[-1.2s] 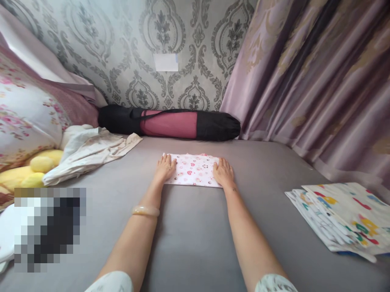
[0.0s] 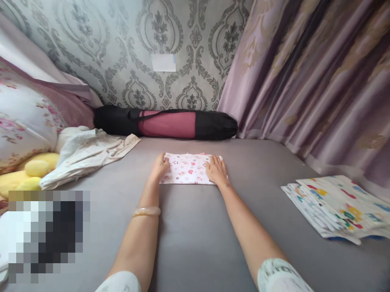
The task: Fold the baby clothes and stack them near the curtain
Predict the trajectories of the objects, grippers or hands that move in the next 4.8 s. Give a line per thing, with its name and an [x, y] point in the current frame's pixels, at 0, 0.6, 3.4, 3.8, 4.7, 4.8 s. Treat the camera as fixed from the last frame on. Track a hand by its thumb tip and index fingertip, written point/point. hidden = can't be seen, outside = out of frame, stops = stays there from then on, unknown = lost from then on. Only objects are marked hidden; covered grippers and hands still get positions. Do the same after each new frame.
left hand: [167, 158]/[166, 153] [162, 161]/[164, 156] [155, 157]/[156, 152] [167, 155]/[170, 152] [185, 162]/[186, 158] [186, 163]/[186, 159]
right hand: [207, 162]/[211, 156] [198, 163]/[201, 156] [160, 168]/[162, 160] [173, 166]/[177, 157] [195, 164]/[199, 157] [196, 164]/[200, 157]

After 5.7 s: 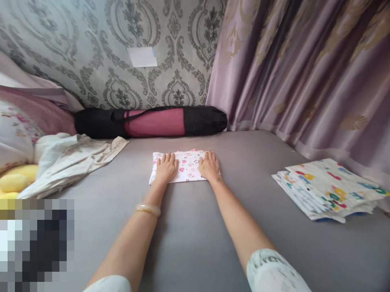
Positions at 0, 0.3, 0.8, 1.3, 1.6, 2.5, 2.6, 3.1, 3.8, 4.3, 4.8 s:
pink and white printed baby garment: [186, 166] [186, 166] [185, 167] [186, 165] [187, 163] [195, 199] [194, 198] [191, 196] stops
left hand: [177, 161]/[176, 155] [171, 156]/[173, 157] [168, 157]/[170, 154] unknown
right hand: [201, 158]/[207, 153] [207, 154]/[206, 153] [207, 155]/[207, 154] [208, 154]/[208, 149] [214, 146]/[213, 144] [245, 213]/[228, 213] [246, 212]/[229, 213] [201, 196]/[197, 181] [197, 192]/[194, 179] [203, 192]/[200, 178] [205, 192]/[203, 180]

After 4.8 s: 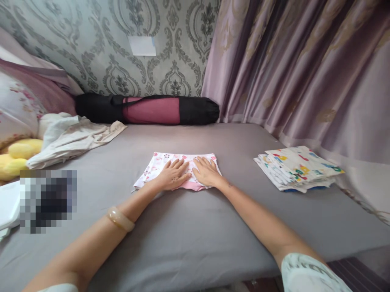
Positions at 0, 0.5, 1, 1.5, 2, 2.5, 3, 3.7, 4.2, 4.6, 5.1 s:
pink and white printed baby garment: [182, 170] [184, 171] [184, 170] [184, 168] [183, 158] stops
left hand: [189, 173]/[188, 163] [158, 157]/[152, 163] [159, 160]/[156, 161] [158, 155]/[155, 154] [159, 150]/[156, 150] [178, 152]/[177, 149] [183, 157]/[182, 149] [185, 159]/[183, 152] [174, 155]/[169, 150] [168, 152]/[164, 148] [166, 151]/[162, 148]
right hand: [194, 168]/[193, 159] [215, 155]/[216, 160] [212, 157]/[212, 156] [212, 152]/[212, 149] [210, 147]/[210, 146] [190, 152]/[188, 145] [186, 157]/[183, 149] [190, 157]/[188, 150] [201, 151]/[205, 147] [204, 149]/[208, 145] [204, 150]/[208, 146]

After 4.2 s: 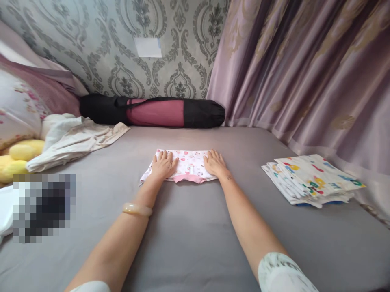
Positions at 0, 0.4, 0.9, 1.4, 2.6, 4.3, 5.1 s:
left hand: [177, 159]/[172, 154] [170, 156]/[166, 152] [169, 155]/[165, 151] [173, 158]/[171, 155] unknown
right hand: [205, 156]/[209, 152] [208, 154]/[212, 150] [208, 155]/[212, 151] [193, 162]/[196, 155] [174, 161]/[179, 155] [168, 149]/[171, 143] [185, 157]/[185, 150]

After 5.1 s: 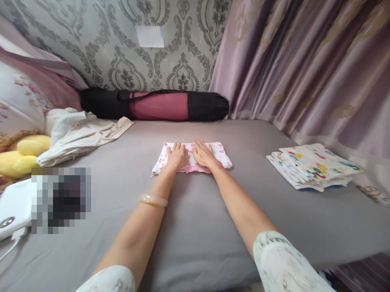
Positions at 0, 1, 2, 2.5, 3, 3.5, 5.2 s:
left hand: [186, 151]/[186, 148] [184, 151]/[179, 146] [171, 148]/[171, 147] [198, 156]/[193, 150] [186, 153]/[182, 149] [172, 147]/[172, 140] [156, 148]/[157, 148]
right hand: [194, 149]/[192, 143] [209, 146]/[210, 143] [191, 153]/[193, 147] [204, 153]/[202, 147] [211, 150]/[213, 145] [207, 148]/[211, 144] [166, 147]/[166, 142]

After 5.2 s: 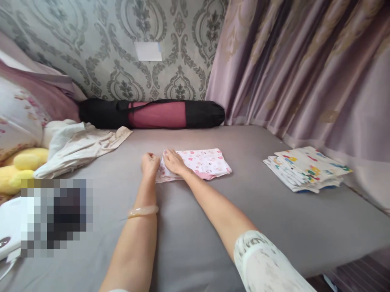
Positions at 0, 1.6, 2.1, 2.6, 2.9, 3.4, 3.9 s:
pink and white printed baby garment: [195, 164] [229, 155] [309, 146] [333, 151] [332, 151] [315, 160] [305, 163]
left hand: [156, 156]/[157, 156] [199, 143]/[194, 142] [272, 140]/[263, 141] [296, 150]/[288, 149] [301, 157]/[293, 152] [288, 167]/[274, 160] [258, 167]/[251, 160]
right hand: [166, 155]/[166, 149] [236, 155]/[236, 155] [315, 144]/[317, 139] [339, 134]/[350, 134] [352, 139]/[352, 137] [340, 157]/[335, 154] [332, 161]/[335, 154]

